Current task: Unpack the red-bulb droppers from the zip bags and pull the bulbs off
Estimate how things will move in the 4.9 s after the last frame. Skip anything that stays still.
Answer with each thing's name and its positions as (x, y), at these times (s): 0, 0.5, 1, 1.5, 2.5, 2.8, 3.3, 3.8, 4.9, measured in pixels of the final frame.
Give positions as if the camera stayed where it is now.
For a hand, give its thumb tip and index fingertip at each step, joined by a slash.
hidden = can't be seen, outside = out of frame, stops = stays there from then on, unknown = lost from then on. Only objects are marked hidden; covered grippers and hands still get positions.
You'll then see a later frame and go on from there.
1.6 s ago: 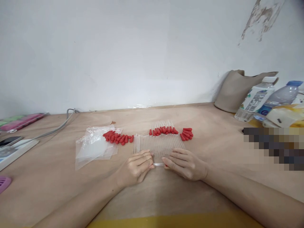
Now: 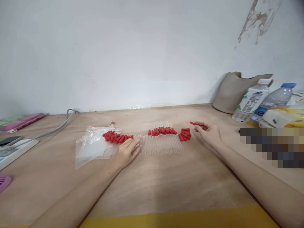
red rubber bulb: (193, 124) (186, 129) (186, 130) (186, 130) (185, 130) (185, 130) (185, 130) (185, 130) hidden
clear glass dropper tube: hidden hidden hidden hidden (153, 152) (153, 156) (153, 156) (134, 134) (135, 143)
red rubber bulb: hidden hidden hidden (175, 132) (161, 150) (162, 153) (162, 157) (196, 127) (187, 128)
left hand: (140, 146)/(143, 137) (144, 157)/(146, 143) (144, 155)/(146, 143) (141, 150)/(145, 142) (150, 154)/(153, 150) (153, 157)/(155, 154) (148, 158)/(152, 157) (130, 140)/(134, 134) (137, 146)/(137, 143)
right hand: (195, 126)/(194, 123) (190, 130)/(189, 129) (187, 130)/(187, 130) (174, 130)/(175, 133) (165, 154)/(161, 148) (158, 157)/(156, 153) (164, 156)/(161, 155) (190, 127)/(191, 122) (190, 129)/(190, 124)

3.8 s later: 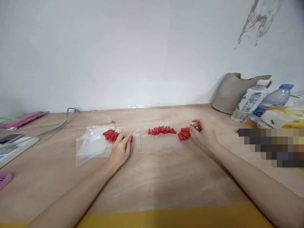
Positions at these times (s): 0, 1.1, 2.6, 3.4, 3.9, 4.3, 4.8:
clear glass dropper tube: (134, 133) (135, 142) hidden hidden hidden hidden hidden
red rubber bulb: (196, 127) (187, 128) hidden hidden hidden hidden hidden
clear glass dropper tube: hidden hidden hidden (153, 152) (154, 156) (152, 158) (144, 150)
red rubber bulb: hidden hidden (172, 131) (161, 152) (160, 156) (160, 159) (176, 147)
left hand: (130, 139)/(134, 133) (137, 145)/(137, 142) (141, 151)/(142, 140) (147, 155)/(153, 147) (151, 158)/(154, 155) (149, 160)/(153, 159) (137, 154)/(142, 151)
right hand: (190, 126)/(190, 122) (190, 129)/(190, 124) (172, 130)/(172, 133) (171, 151)/(163, 152) (158, 158)/(156, 154) (160, 160)/(157, 158) (175, 146)/(171, 143)

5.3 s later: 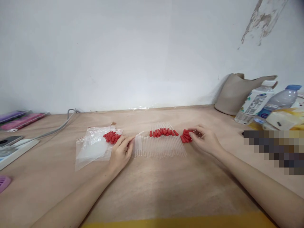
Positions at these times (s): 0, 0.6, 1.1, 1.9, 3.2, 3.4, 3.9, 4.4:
clear glass dropper tube: (139, 135) (141, 144) hidden hidden hidden hidden hidden hidden
red rubber bulb: (191, 130) (186, 138) (185, 138) hidden hidden hidden hidden hidden
clear glass dropper tube: hidden hidden hidden hidden (156, 157) (156, 160) (155, 164) (156, 165)
red rubber bulb: hidden hidden hidden (172, 133) (164, 158) (161, 160) (162, 165) (164, 166)
left hand: (132, 142)/(136, 137) (138, 146)/(143, 142) (147, 157)/(150, 144) (146, 158)/(150, 146) (154, 160)/(155, 155) (154, 161)/(157, 159) (152, 165)/(156, 164) (151, 167)/(154, 166)
right hand: (190, 132)/(188, 130) (185, 138)/(184, 139) (184, 139)/(183, 139) (170, 133)/(173, 135) (161, 161)/(159, 152) (160, 161)/(158, 157) (163, 167)/(159, 163) (168, 166)/(162, 164)

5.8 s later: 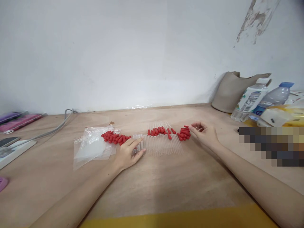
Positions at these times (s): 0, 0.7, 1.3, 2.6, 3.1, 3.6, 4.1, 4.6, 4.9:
clear glass dropper tube: (166, 129) (166, 129) (166, 129) (155, 156) (154, 160) (144, 151) (144, 137) (143, 144) hidden
red rubber bulb: (170, 136) (170, 136) (170, 135) (161, 156) (161, 161) (176, 147) (193, 123) (189, 128) (188, 128)
left hand: (144, 149)/(144, 139) (145, 154)/(148, 145) (145, 154)/(148, 144) (154, 158)/(155, 154) (152, 162)/(154, 160) (140, 155)/(144, 153) (137, 145)/(142, 138) (140, 147)/(144, 142) (146, 151)/(148, 140)
right hand: (190, 127)/(191, 126) (189, 127)/(189, 127) (170, 137)/(174, 137) (159, 160)/(158, 152) (161, 161)/(159, 160) (175, 146)/(173, 144) (191, 123)/(192, 124) (187, 125)/(186, 127) (188, 123)/(188, 127)

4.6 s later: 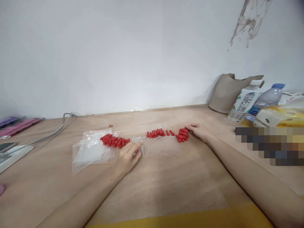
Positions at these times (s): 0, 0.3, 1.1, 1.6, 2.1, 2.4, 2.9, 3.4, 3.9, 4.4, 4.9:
clear glass dropper tube: hidden (168, 127) (168, 127) (168, 124) (155, 157) (154, 161) (154, 163) (140, 146) (139, 137) (143, 138) hidden
red rubber bulb: hidden (172, 133) (172, 133) (173, 129) (166, 146) (159, 162) (161, 164) (178, 142) (192, 119) (187, 124) (185, 128)
left hand: (139, 149)/(143, 145) (145, 153)/(148, 142) (146, 154)/(147, 144) (144, 152)/(146, 143) (151, 159)/(156, 153) (153, 161)/(154, 157) (150, 165)/(152, 164) (135, 151)/(138, 148) (133, 143)/(138, 140) (144, 148)/(146, 140) (136, 154)/(139, 148)
right hand: (185, 127)/(185, 129) (187, 124)/(186, 128) (177, 125)/(179, 128) (169, 126)/(171, 126) (164, 157)/(162, 156) (159, 160)/(158, 159) (162, 163)/(159, 161) (178, 144)/(175, 140) (190, 121)/(191, 119) (187, 123)/(190, 123) (184, 125)/(186, 127)

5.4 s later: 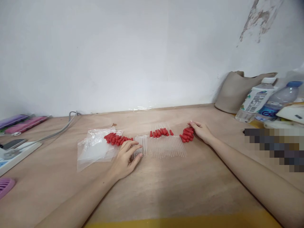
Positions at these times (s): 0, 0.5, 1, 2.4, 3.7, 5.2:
clear glass dropper tube: hidden hidden (169, 128) (168, 121) (156, 165) (151, 143)
red rubber bulb: (171, 133) (171, 133) (171, 133) (171, 128) (162, 167) (191, 123)
left hand: (140, 154)/(143, 148) (140, 155)/(143, 147) (143, 158)/(144, 145) (144, 157)/(143, 144) (152, 167)/(156, 165) (156, 153)/(155, 147)
right hand: (190, 122)/(187, 126) (192, 121)/(187, 125) (194, 120)/(188, 125) (169, 125)/(172, 128) (163, 167)/(161, 165) (193, 123)/(194, 122)

